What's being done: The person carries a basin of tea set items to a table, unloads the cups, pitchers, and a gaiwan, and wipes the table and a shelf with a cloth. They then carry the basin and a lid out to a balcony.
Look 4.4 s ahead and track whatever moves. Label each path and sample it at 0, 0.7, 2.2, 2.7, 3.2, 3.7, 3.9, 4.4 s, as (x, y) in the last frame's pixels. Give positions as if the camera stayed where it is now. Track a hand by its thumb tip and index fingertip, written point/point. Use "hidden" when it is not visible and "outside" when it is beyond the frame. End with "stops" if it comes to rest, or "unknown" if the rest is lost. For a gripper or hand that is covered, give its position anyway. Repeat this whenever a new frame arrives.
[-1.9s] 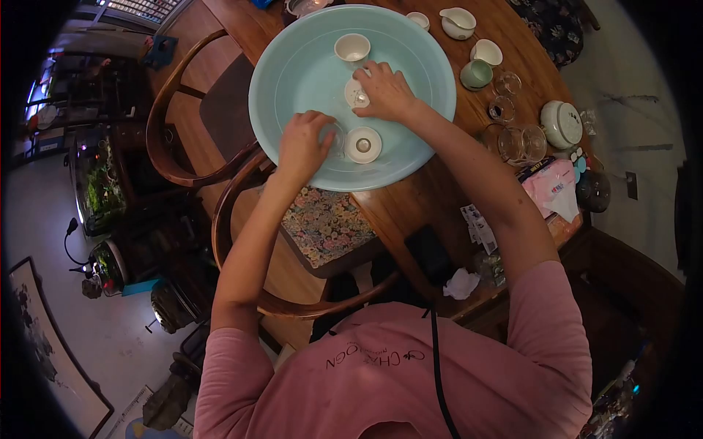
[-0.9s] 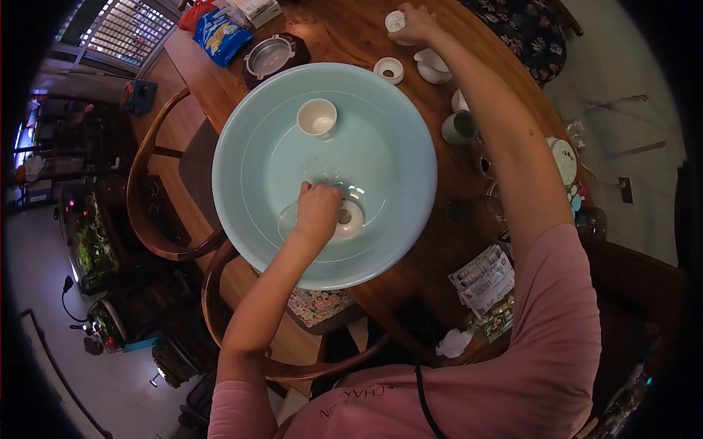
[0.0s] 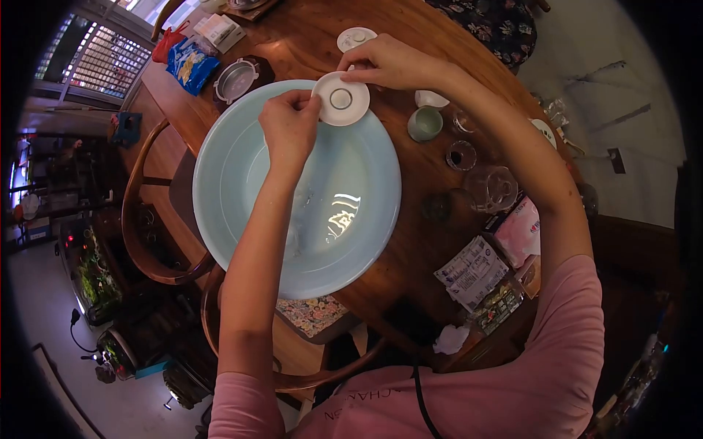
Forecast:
white ceramic tea strainer: (342, 99) (400, 55) stops
white ceramic cup: (283, 134) (285, 135) (322, 137) (382, 88) stops
small clear glass pitcher: (292, 239) (292, 239) (292, 239) (292, 239) (281, 231) (265, 204) (257, 196) (436, 160)
left hand: (314, 99)/(312, 98) (299, 146)/(285, 123) (305, 149)/(322, 144) (298, 254)/(280, 216) (298, 249)/(275, 216) (247, 217)/(268, 185) (235, 221)/(263, 164) (446, 188)/(464, 136)
right hand: (345, 80)/(344, 77) (409, 46)/(413, 45) (348, 150)/(350, 130) (390, 104)/(392, 95) (397, 96)/(392, 80) (479, 154)/(477, 137) (474, 170)/(472, 152) (446, 236)/(466, 193)

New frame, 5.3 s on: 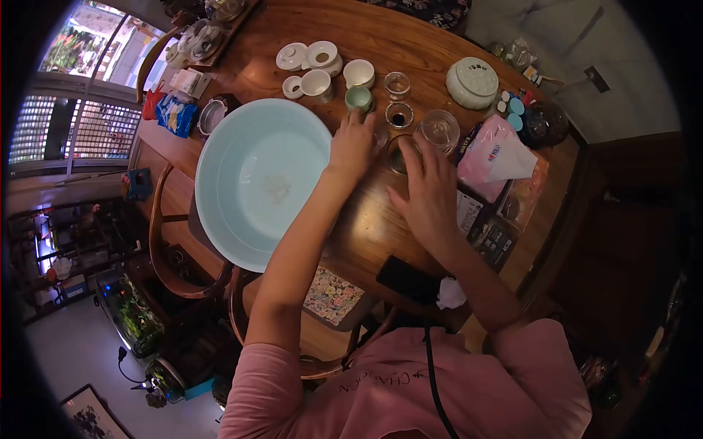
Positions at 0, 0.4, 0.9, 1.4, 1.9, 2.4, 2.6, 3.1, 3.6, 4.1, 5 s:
light blue plastic basin: (268, 184) (266, 186) (249, 291) (278, 427) (266, 433) (193, 387) (178, 363) (138, 290) (107, 217) (106, 165) (146, 141)
left hand: (373, 141)/(374, 116) (280, 226)/(270, 217) (254, 362)/(247, 355) outside/(276, 434) outside/(262, 434) (190, 403)/(188, 395) (185, 379)/(180, 370) (123, 299)/(123, 293) (105, 251)/(108, 251) (107, 206)/(110, 206) (126, 177)/(126, 180)
right hand: (396, 189)/(407, 142) (312, 220)/(319, 218) (317, 321)/(316, 306) (322, 433)/(318, 422) (291, 433)/(289, 423) (225, 403)/(226, 392) (209, 386)/(209, 376) (159, 327)/(167, 316) (114, 249)/(121, 239) (107, 177)/(113, 171) (149, 143)/(152, 144)

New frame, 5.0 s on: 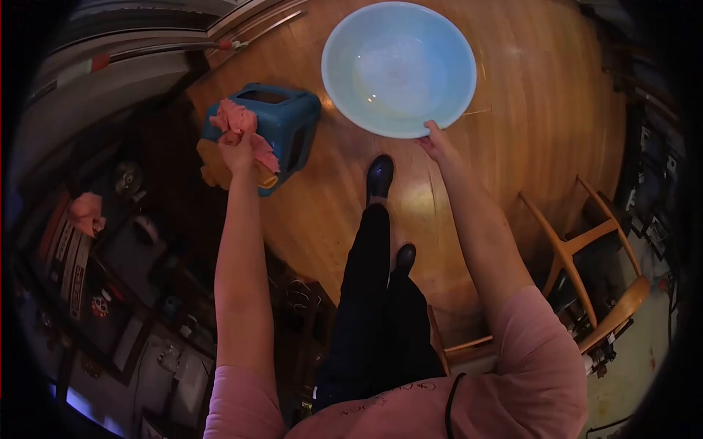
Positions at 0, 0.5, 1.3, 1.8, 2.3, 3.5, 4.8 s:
light blue plastic basin: (399, 70) (411, 85) stops
pink cloth: (242, 127) (220, 162) (459, 425) outside outside (512, 391) (498, 399)
left hand: (247, 130)/(235, 129) (183, 177)/(186, 159) (463, 430)/(463, 418) (457, 424)/(451, 419) outside (514, 391)/(516, 393) (491, 400)/(499, 400)
right hand: (423, 120)/(420, 120) (423, 194)/(428, 185) (473, 427)/(477, 415) outside outside (437, 426)/(440, 424) (440, 429)/(443, 427)

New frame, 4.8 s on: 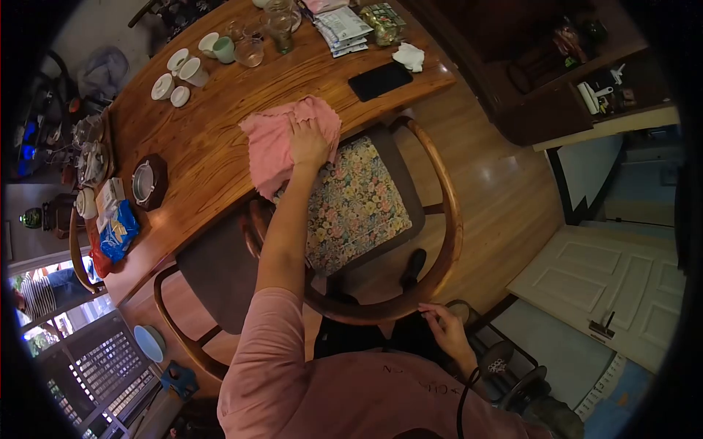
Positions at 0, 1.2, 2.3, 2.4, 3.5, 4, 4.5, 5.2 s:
pink cloth: (283, 137) (542, 262) (584, 146) (580, 135) (581, 95) (593, 119) (594, 103) (612, 116)
white lint roller: (592, 95) (592, 95) (592, 95) (592, 95) (617, 124) (604, 95) (596, 89) (601, 91)
left hand: (325, 134)/(304, 117) (560, 246)/(551, 233) (583, 132)/(587, 138) (580, 122)/(582, 127) (587, 105)/(582, 101) (596, 120)/(592, 121) (596, 98)/(592, 104) (616, 95)/(613, 92)
right hand: (429, 315)/(423, 305) (536, 258)/(529, 239) (610, 173)/(609, 168) (612, 159)/(612, 155) (623, 125)/(622, 125) (609, 95)/(609, 97) (599, 88)/(599, 93) (612, 117)/(613, 111)

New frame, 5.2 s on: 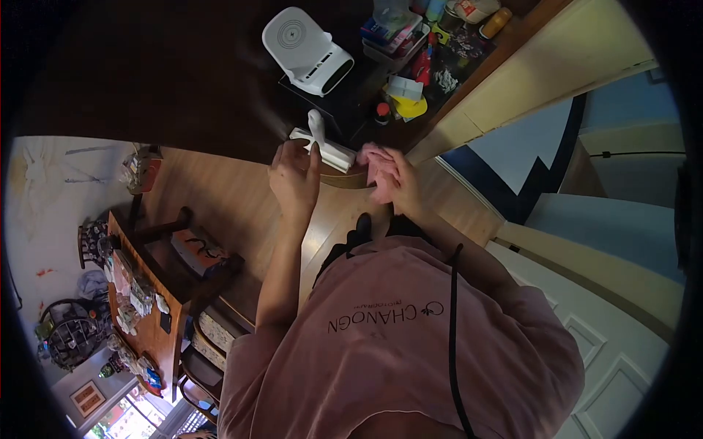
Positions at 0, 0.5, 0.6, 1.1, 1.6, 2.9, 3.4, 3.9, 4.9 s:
pink cloth: (379, 169) (397, 142) (393, 143) (401, 135) (406, 153) (416, 121) (412, 137) (416, 140) (321, 358)
yellow object with white card: (408, 100) (408, 100) (408, 100) (408, 100) (407, 95) (387, 73) (385, 74) (387, 80) hidden
left hand: (321, 146)/(312, 146) (390, 117)/(391, 108) (389, 119)/(389, 112) (374, 136)/(374, 131) (414, 131)/(422, 126) (407, 107)/(418, 97) (412, 107)/(418, 98) (403, 115)/(412, 109) (338, 359)/(352, 357)
right hand: (378, 173)/(380, 150) (388, 155)/(386, 142) (382, 152)/(381, 136) (405, 153)/(403, 141) (397, 155)/(395, 143) (393, 129)/(402, 114) (383, 129)/(385, 122) (407, 159)/(409, 149) (276, 366)/(275, 361)

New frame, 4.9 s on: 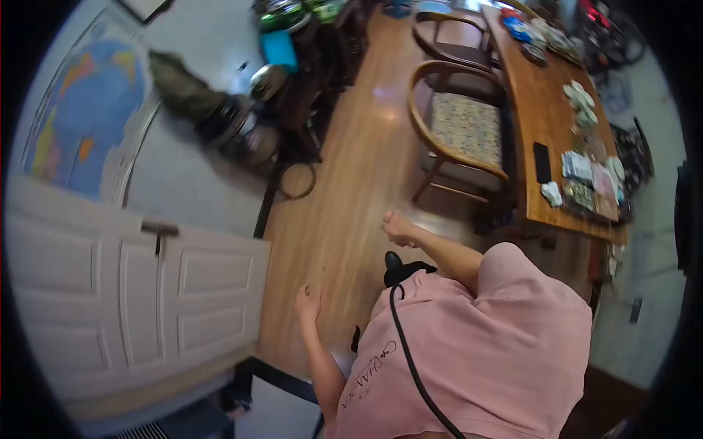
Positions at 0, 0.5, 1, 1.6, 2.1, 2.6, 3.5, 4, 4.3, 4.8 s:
light blue plastic basin: (432, 7) (432, 7) (432, 7) (432, 7) (432, 7) (432, 7) (433, 6) outside outside outside
pink cloth: (337, 289) (337, 165) (315, 79) (362, 31) outside outside outside outside outside outside
left hand: (320, 288)/(309, 286) (328, 147)/(337, 154) (319, 68)/(317, 73) (366, 26)/(367, 30) outside/(378, 0) outside outside outside outside outside
right hand: (384, 228)/(389, 231) (373, 138)/(375, 135) (442, 97)/(443, 102) (458, 27)/(458, 29) (460, 14)/(461, 16) (451, 13)/(451, 15) (435, 11)/(435, 13) outside outside outside

